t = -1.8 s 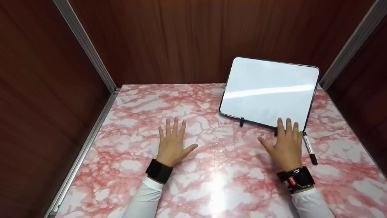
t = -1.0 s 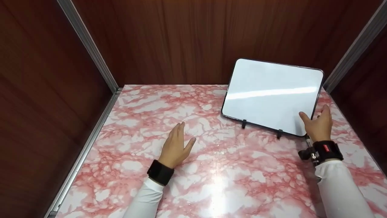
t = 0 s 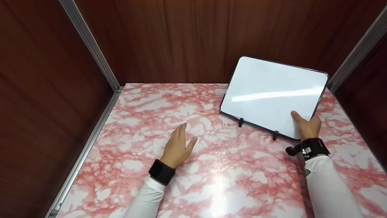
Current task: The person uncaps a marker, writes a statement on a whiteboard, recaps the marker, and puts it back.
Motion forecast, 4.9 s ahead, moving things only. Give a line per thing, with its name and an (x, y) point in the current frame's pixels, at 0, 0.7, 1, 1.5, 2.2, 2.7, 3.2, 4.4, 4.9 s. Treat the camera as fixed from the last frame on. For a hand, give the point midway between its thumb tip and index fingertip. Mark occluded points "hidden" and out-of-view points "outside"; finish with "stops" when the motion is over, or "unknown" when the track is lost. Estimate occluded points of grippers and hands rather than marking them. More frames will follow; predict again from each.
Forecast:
black-framed whiteboard: (274, 97) (264, 101) (255, 105) (239, 116) (237, 127) (239, 138) (240, 141) stops
white marker pen: (314, 150) (314, 150) (314, 150) (314, 150) (314, 150) (314, 150) (314, 150) (317, 151) (320, 139)
black marker cap: (319, 164) (319, 164) (319, 164) (319, 164) (319, 164) (319, 164) (319, 164) (320, 163) (319, 153)
left hand: (194, 129) (197, 121) (196, 118) (198, 120) (199, 137) (201, 144) (199, 149) (199, 146) (188, 137)
right hand: (305, 110) (292, 111) (284, 114) (273, 124) (274, 133) (278, 146) (307, 139) (317, 151) (320, 137)

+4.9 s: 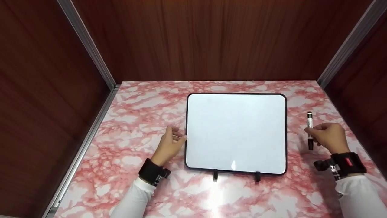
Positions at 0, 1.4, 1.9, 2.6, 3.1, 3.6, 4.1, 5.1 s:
white marker pen: (310, 126) (263, 147) (259, 151) (244, 154) (240, 161) (239, 163) (241, 162) (257, 142)
black marker cap: (311, 144) (237, 155) (232, 156) (229, 156) (230, 162) (230, 164) (229, 163) (179, 126)
left hand: (186, 131) (238, 153) (235, 158) (230, 159) (229, 164) (231, 166) (228, 165) (185, 126)
right hand: (311, 129) (256, 149) (252, 149) (240, 153) (242, 160) (242, 166) (244, 166) (261, 144)

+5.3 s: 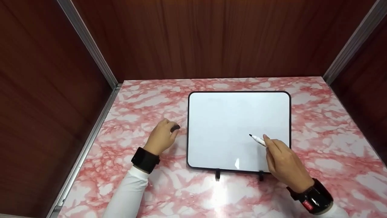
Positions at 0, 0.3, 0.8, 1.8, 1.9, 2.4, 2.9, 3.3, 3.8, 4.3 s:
white marker pen: (261, 142) (265, 140) (267, 141) (267, 147) (267, 147) (268, 150) (268, 155) (263, 153) (250, 145) (237, 135)
black marker cap: (175, 128) (172, 135) (174, 140) (176, 143) (176, 144) (175, 144) stops
left hand: (181, 127) (176, 136) (175, 140) (175, 142) (177, 139) (191, 130) (198, 136) (200, 138) (199, 140) (199, 141)
right hand: (268, 141) (271, 141) (267, 146) (272, 144) (272, 145) (265, 148) (260, 151) (255, 144) (246, 138) (232, 128)

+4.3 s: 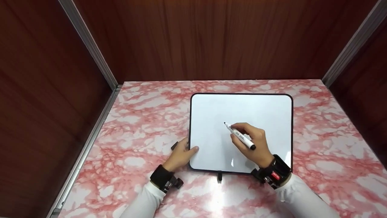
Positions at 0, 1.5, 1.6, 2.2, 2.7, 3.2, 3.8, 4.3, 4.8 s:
white marker pen: (240, 136) (211, 125) (211, 125) (211, 125) (211, 130) (211, 137) (212, 134) (212, 132) (215, 131)
right hand: (235, 129) (208, 122) (208, 122) (209, 122) (210, 126) (209, 134) (209, 130) (209, 128) (213, 128)

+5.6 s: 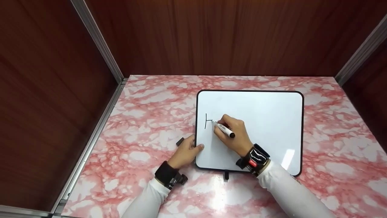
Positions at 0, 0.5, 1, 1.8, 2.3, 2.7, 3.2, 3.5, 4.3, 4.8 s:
white marker pen: (224, 128) (225, 123) (224, 125) (223, 134) (223, 136) (226, 134) (226, 133) (229, 134) (231, 130) (228, 131)
right hand: (221, 124) (221, 119) (221, 121) (221, 131) (221, 133) (223, 130) (223, 129) (226, 129) (228, 125) (224, 126)

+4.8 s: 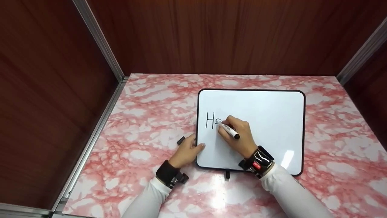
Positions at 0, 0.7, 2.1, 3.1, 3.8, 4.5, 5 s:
white marker pen: (229, 130) (228, 134) (238, 125) (237, 129) (237, 134) (240, 134) (243, 127)
right hand: (225, 125) (227, 131) (235, 120) (234, 124) (234, 131) (237, 131) (240, 123)

